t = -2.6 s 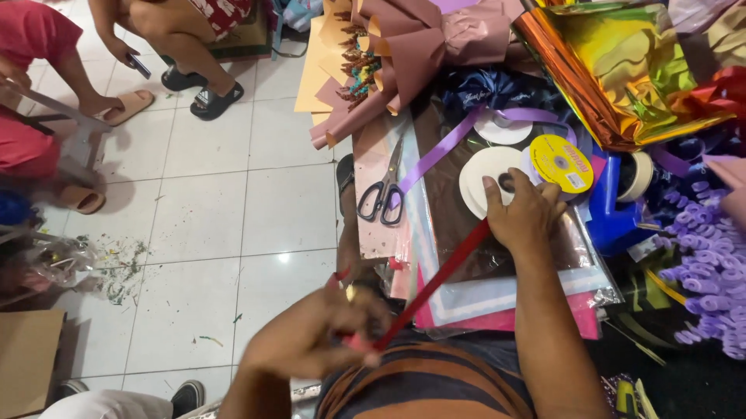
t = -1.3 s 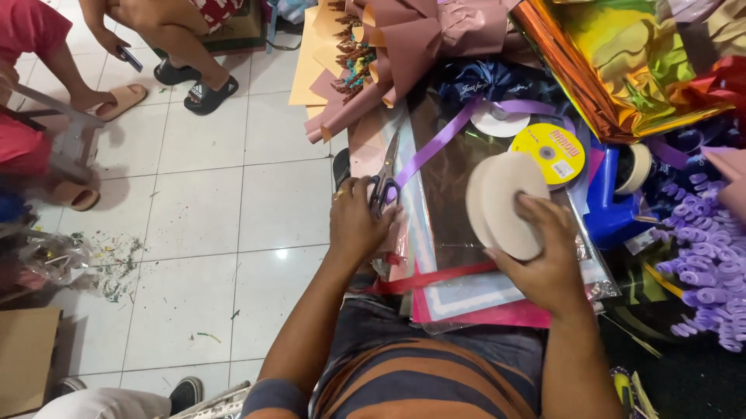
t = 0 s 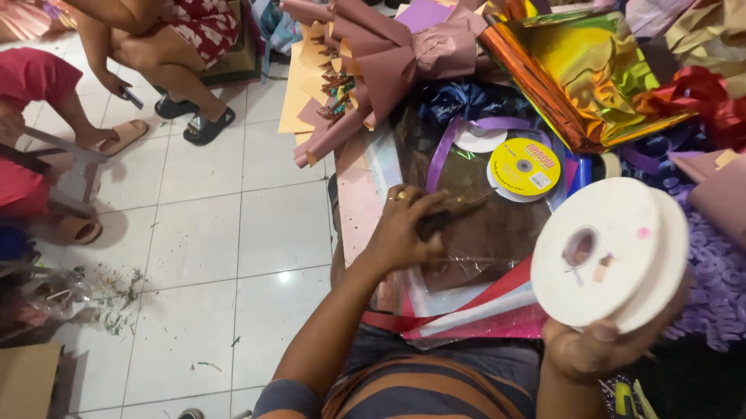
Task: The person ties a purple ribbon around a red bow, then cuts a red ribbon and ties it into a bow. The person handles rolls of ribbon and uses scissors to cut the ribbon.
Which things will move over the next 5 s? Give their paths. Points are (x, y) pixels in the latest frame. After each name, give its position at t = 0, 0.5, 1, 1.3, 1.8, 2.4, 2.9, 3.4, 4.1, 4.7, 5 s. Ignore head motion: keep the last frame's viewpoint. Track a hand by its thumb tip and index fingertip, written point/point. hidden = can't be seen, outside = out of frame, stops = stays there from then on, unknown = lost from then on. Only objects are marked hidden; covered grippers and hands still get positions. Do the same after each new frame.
white ribbon spool: (607, 255) (450, 241) (431, 298) (448, 285) (459, 261) (629, 218) (471, 240) stops
red satin ribbon: (449, 312) (353, 304) (416, 307) (342, 298) (345, 306) (313, 280) (360, 276) (449, 267) (455, 271) (436, 295) (416, 322)
black-handled scissors: (452, 211) (433, 195) stops
left hand: (443, 235)/(445, 195) (465, 304)/(453, 260) (406, 316)/(417, 284) (415, 322)/(417, 297) (433, 318)/(437, 300) (101, 329)/(107, 328) (319, 267)/(312, 291) (303, 289)/(294, 302) (294, 267)/(289, 280) (359, 284)/(347, 298) (413, 313)/(397, 322)
right hand: (603, 321)/(677, 269) (487, 333)/(478, 249) (462, 332)/(463, 289) (486, 316)/(481, 262) (497, 296)/(499, 232) (666, 264)/(684, 203) (502, 236)/(532, 211) (634, 261)/(615, 242) (633, 281)/(604, 290) (499, 313)/(487, 310) (431, 332)/(424, 271)

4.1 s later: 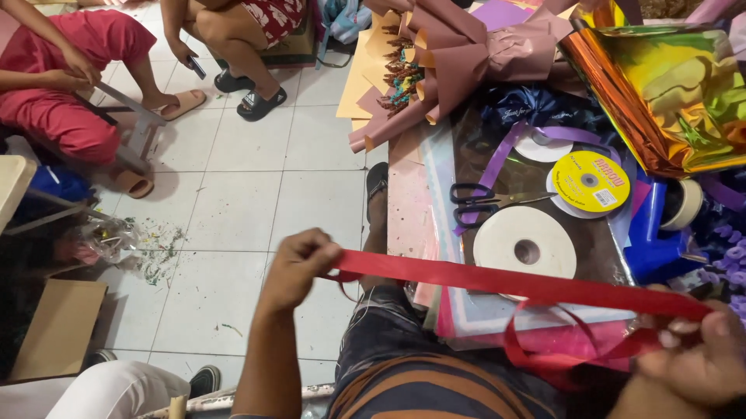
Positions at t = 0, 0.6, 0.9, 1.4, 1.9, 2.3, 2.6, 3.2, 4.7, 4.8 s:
red satin ribbon: (501, 282) (479, 302) (456, 325) (448, 287) (478, 269) (445, 280) (444, 277) (429, 277) (463, 298) (463, 299)
left hand: (342, 251)/(335, 263) (404, 278)/(390, 290) (455, 316)/(437, 322) (466, 292)/(446, 303) (456, 270)/(449, 237) (437, 241)/(440, 243) (436, 245)/(434, 242) (421, 244)/(427, 235) (464, 303)/(462, 295) (464, 306)/(462, 299)
right hand: (694, 325)/(657, 328) (542, 332)/(529, 327) (473, 338)/(470, 276) (466, 314)/(465, 271) (501, 287)/(493, 281) (462, 300)/(455, 294) (462, 298)/(452, 291) (437, 312)/(425, 311) (490, 294)/(466, 287) (484, 303)/(466, 288)

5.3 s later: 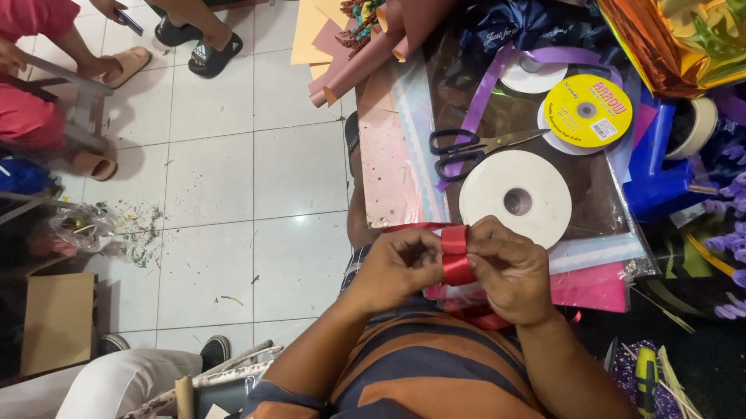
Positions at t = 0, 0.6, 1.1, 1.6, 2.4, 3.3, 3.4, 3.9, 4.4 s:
red satin ribbon: (455, 256) (450, 256) (454, 254) (455, 250) (449, 259) (509, 251) (457, 250) (421, 263) (436, 239)
left hand: (451, 275)/(445, 257) (444, 259)/(435, 247) (447, 260)/(441, 251) (448, 261)/(446, 249) (441, 264)/(442, 257) (407, 229)/(408, 237) (369, 202)/(364, 207) (394, 227)/(390, 226) (418, 253)/(418, 251)
right hand: (464, 257)/(458, 257) (459, 255)/(455, 240) (457, 259)/(456, 244) (457, 251)/(458, 241) (458, 257)/(448, 252) (584, 287)/(604, 188) (578, 317)/(558, 255) (466, 314)/(435, 247) (452, 253)/(451, 250)

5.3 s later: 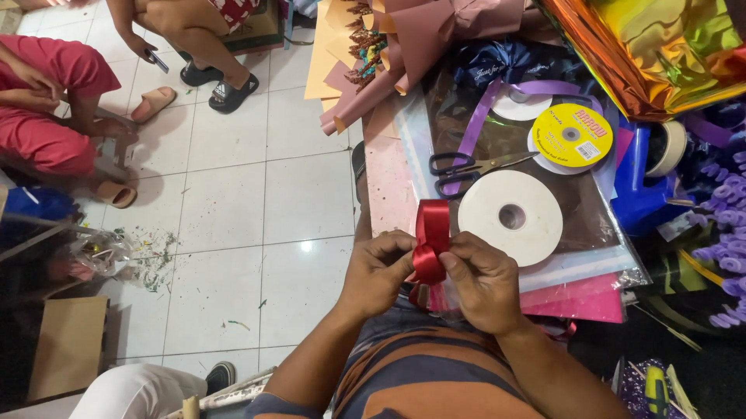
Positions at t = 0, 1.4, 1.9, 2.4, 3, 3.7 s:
red satin ribbon: (430, 246) (438, 251) (439, 261) (390, 243) (371, 236) (439, 284)
left hand: (428, 254)/(428, 254) (433, 267)/(432, 261) (432, 276)/(432, 267) (383, 241)/(388, 241) (366, 227)/(368, 227) (427, 284)/(431, 280)
right hand: (443, 253)/(435, 263) (440, 268)/(444, 267) (442, 270)/(455, 266) (430, 310)/(423, 307) (444, 298)/(442, 307) (451, 259)/(449, 260)

